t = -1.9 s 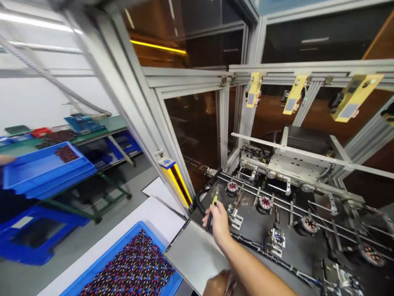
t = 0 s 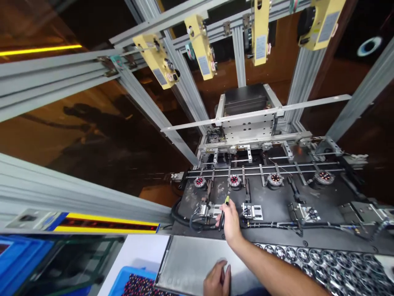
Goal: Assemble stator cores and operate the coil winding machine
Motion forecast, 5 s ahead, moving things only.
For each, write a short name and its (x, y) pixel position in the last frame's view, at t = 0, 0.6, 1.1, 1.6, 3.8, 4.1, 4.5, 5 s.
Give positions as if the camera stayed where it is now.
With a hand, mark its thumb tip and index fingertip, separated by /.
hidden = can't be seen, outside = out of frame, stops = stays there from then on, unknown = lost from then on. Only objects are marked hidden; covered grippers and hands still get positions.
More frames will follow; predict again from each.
green and black wire cutters: (224, 210) (226, 207) (269, 225) (277, 206) hidden (234, 265) (235, 256) (234, 258)
right hand: (223, 201)/(222, 200) (224, 195)/(221, 196) (269, 227)/(261, 213) (276, 202)/(272, 201) unknown

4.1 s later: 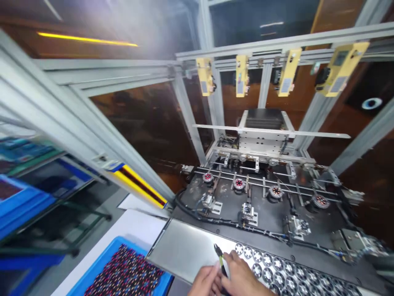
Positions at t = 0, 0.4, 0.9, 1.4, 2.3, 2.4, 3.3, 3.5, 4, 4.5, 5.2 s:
red wound stator: (208, 177) (208, 177) (208, 177) (209, 178) (209, 179) (209, 179) (193, 244) (190, 245) (195, 244) stops
red wound stator: (239, 183) (239, 183) (239, 183) (238, 183) (238, 182) (238, 180) (200, 245) stops
copper wound stator: (276, 192) (276, 192) (276, 192) (276, 192) (276, 192) (276, 192) (276, 192) (276, 192) (276, 192) (276, 192) (296, 211)
left hand: (219, 261)/(223, 280) (218, 269)/(220, 271) (198, 187)/(197, 180) (208, 181)/(209, 175) (208, 180)/(209, 176) (209, 179)/(209, 176) (194, 252)/(195, 249) (190, 250)/(194, 246) (271, 196)/(276, 188) (275, 198)/(276, 193) (290, 219)/(292, 213)
right hand: (222, 277)/(221, 255) (224, 286)/(222, 259) (248, 193)/(242, 189) (239, 188)/(237, 184) (236, 185)/(237, 184) (236, 182)/(236, 183) (200, 250)/(192, 253) (226, 254)/(217, 247) (325, 204)/(322, 198) (318, 208)/(316, 202) (318, 207)/(317, 203)

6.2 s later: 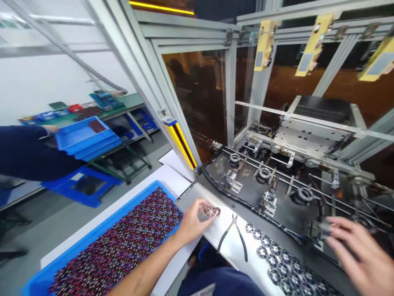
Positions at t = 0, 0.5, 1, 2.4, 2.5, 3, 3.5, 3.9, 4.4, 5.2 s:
copper wound stator: (211, 211) (202, 215) stops
copper wound stator: (259, 223) (212, 222) stops
bare gray stator core: (249, 228) (249, 228) (249, 228) (224, 236) (225, 240) (234, 174) (234, 156) stops
left hand: (214, 217)/(210, 206) (203, 219)/(202, 211) (207, 236)/(205, 222) (222, 245)/(227, 227) (223, 252)/(228, 231) (211, 215)/(212, 200) (204, 208)/(204, 204) (207, 209)/(207, 204) (203, 211)/(204, 207) (254, 263)/(262, 256)

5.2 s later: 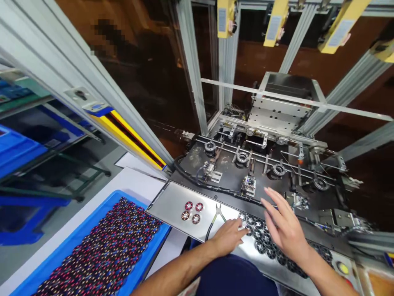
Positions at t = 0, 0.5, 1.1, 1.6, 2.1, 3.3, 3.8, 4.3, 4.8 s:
bare gray stator core: (247, 231) (252, 242) (244, 245) (245, 153) (241, 155) hidden (244, 158) stops
bare gray stator core: (242, 216) (242, 216) (242, 216) (242, 216) (239, 218) (217, 217) (245, 238) (268, 254) (279, 169)
left hand: (243, 244)/(249, 235) (249, 246)/(248, 237) (245, 253)/(252, 236) (239, 232)/(245, 219) (240, 227)/(240, 220) (219, 228)/(215, 213) (245, 250)/(243, 230) (261, 263)/(269, 238) (251, 263)/(258, 249)
right hand: (268, 217)/(261, 202) (254, 248)/(249, 233) (249, 242)/(241, 249) (245, 158)/(244, 161) (239, 158)/(239, 156) (237, 173)/(231, 159) (250, 257)/(247, 235) (278, 264)/(274, 273) (280, 171)/(278, 170)

